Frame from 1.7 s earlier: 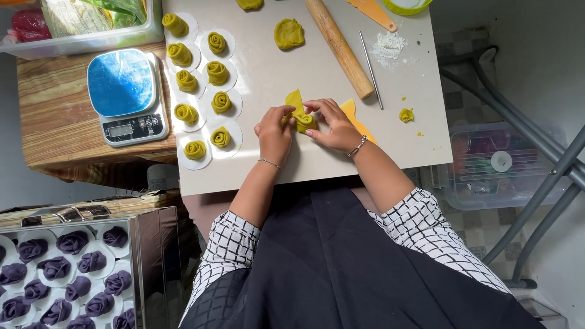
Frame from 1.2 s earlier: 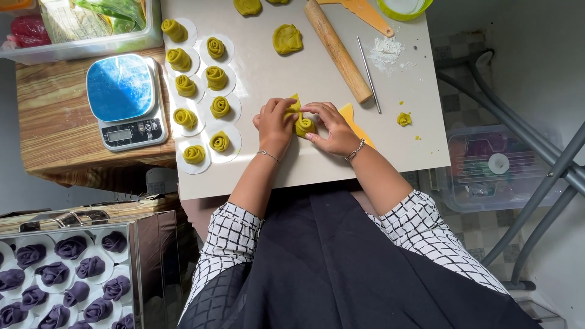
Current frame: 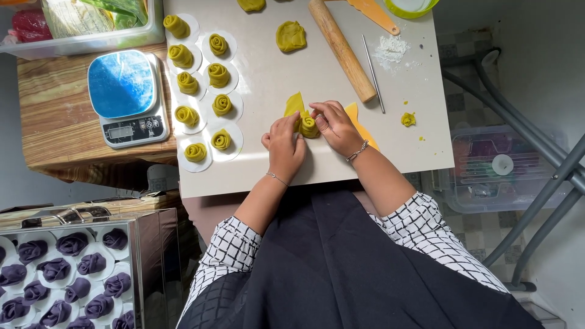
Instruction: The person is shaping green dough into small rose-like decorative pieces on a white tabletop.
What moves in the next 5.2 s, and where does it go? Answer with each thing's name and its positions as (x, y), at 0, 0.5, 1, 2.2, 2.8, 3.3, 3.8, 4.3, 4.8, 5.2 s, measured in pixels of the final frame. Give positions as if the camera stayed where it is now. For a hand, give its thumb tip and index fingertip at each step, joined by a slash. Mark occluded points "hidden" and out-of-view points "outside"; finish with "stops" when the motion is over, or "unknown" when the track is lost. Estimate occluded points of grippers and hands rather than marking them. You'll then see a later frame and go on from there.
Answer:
yellow-orange plastic scraper: (361, 127) (361, 127) (361, 127) (337, 139) (325, 137) (332, 136) (358, 120) (326, 100) (316, 100) (318, 102)
left hand: (298, 138)/(298, 112) (298, 137)/(297, 112) (298, 135)/(296, 113) (307, 135)/(302, 114) (304, 135)/(302, 115) (304, 136)/(301, 116) (309, 137)/(302, 117) (310, 136)/(300, 124) stops
right hand: (317, 119)/(309, 106) (319, 115)/(310, 108) (324, 115)/(315, 113) (347, 149)/(340, 136) (335, 144)/(333, 139) (343, 138)/(345, 141) (371, 132)/(363, 113) (327, 95)/(334, 88) (318, 93)/(324, 86) (320, 96)/(327, 89)

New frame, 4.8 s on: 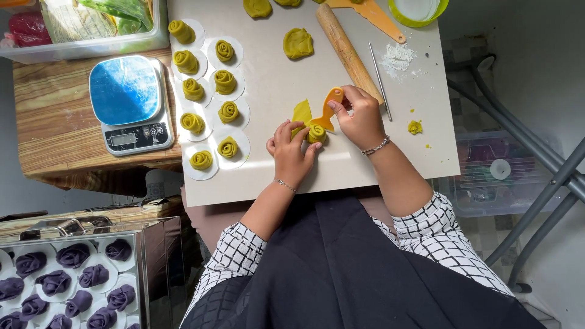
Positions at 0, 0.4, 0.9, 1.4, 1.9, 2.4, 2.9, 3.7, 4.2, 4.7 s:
yellow-orange plastic scraper: (329, 110) (330, 110) (331, 114) (361, 109) (385, 121) (376, 154) (367, 153) stops
right hand: (329, 102)/(336, 95) (331, 105)/(338, 98) (337, 108)/(344, 106) (372, 105)/(381, 102) (395, 114)/(401, 102) (375, 159)/(383, 161) (352, 150)/(362, 135) (351, 134)/(352, 136) (334, 127)/(335, 120) (371, 118)/(368, 120)

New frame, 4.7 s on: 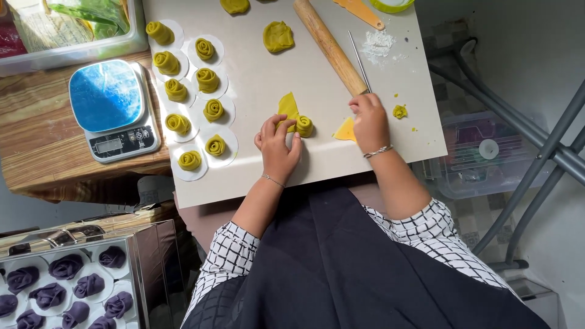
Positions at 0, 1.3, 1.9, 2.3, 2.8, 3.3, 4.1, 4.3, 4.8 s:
yellow-orange plastic scraper: (348, 132) (348, 132) (350, 133) (329, 81) (300, 75) (282, 85) (266, 93) (324, 88) (353, 107)
left hand: (296, 136)/(296, 124) (273, 132)/(269, 117) (282, 130)/(282, 108) (278, 129)/(274, 108) (281, 127)/(265, 107) (276, 128)/(262, 110) (281, 126)/(281, 116) stops
right hand: (355, 105)/(352, 107) (394, 123)/(394, 116) (367, 139)/(371, 134) (351, 68)/(345, 71) (310, 73)/(309, 63) (289, 71)/(283, 80) (286, 72)/(283, 83) (346, 74)/(343, 79) (296, 114)/(271, 108)

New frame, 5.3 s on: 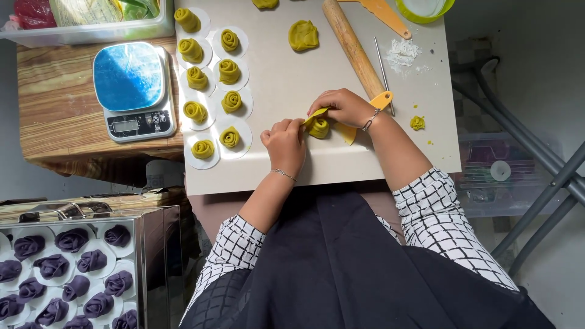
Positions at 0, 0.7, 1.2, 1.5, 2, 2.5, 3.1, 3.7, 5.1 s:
left hand: (303, 128)/(302, 124) (306, 117)/(304, 116) (305, 121)/(305, 119) (309, 125)/(308, 121) (313, 133)/(304, 114) (320, 140)/(306, 114) (306, 129)/(295, 114) (310, 133)/(307, 119) (323, 141)/(318, 145)
right hand: (318, 115)/(311, 117) (320, 98)/(317, 101) (322, 93)/(320, 89) (323, 98)/(321, 97) (329, 116)/(329, 116) (332, 125)/(333, 123) (326, 103)/(322, 102) (327, 102)/(322, 100) (335, 132)/(335, 128)

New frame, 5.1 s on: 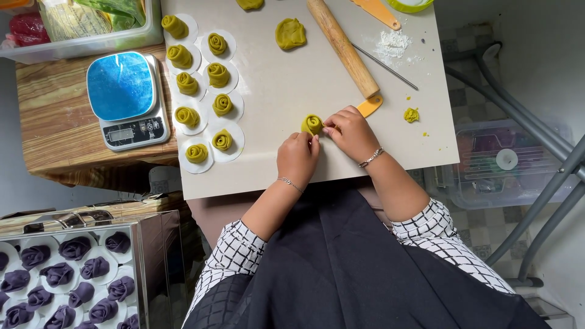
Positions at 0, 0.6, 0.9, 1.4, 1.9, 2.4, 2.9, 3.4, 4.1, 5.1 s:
yellow-orange plastic scraper: (367, 108) (367, 108) (367, 108) (367, 108) (367, 108) (348, 121) (348, 126) (336, 134) (335, 133) (410, 129)
left hand: (314, 140)/(309, 144) (315, 138)/(313, 140) (316, 134)/(305, 139) (317, 133)/(302, 130) (313, 133)/(302, 118) (316, 132)/(305, 115) (317, 134)/(305, 113) (316, 134)/(305, 113) (314, 134)/(305, 114) (316, 137)/(303, 118)
right hand: (325, 129)/(326, 126) (325, 132)/(326, 129) (330, 128)/(329, 126) (328, 132)/(329, 129) (329, 137)/(322, 136) (347, 127)/(341, 119) (346, 131)/(350, 123) (336, 138)/(339, 129) (345, 136)/(347, 133) (373, 118)/(373, 114)

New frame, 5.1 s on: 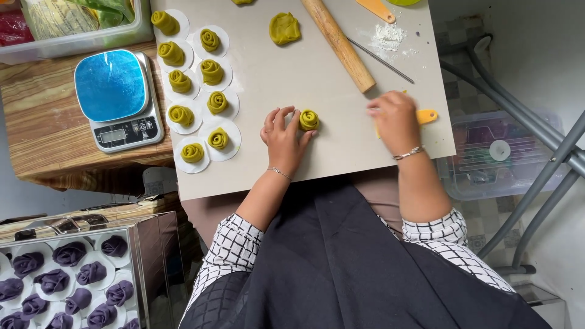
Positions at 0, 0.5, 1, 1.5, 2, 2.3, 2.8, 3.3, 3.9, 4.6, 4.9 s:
right hand: (370, 111)/(370, 107) (317, 126)/(308, 109) (315, 125)/(309, 109) (316, 121)/(311, 110) (315, 121)/(311, 110) (315, 121)/(313, 111) (315, 120)/(313, 111) (316, 121)/(314, 112) (316, 121)/(314, 112) (316, 124)/(315, 113) (316, 126)/(313, 111)

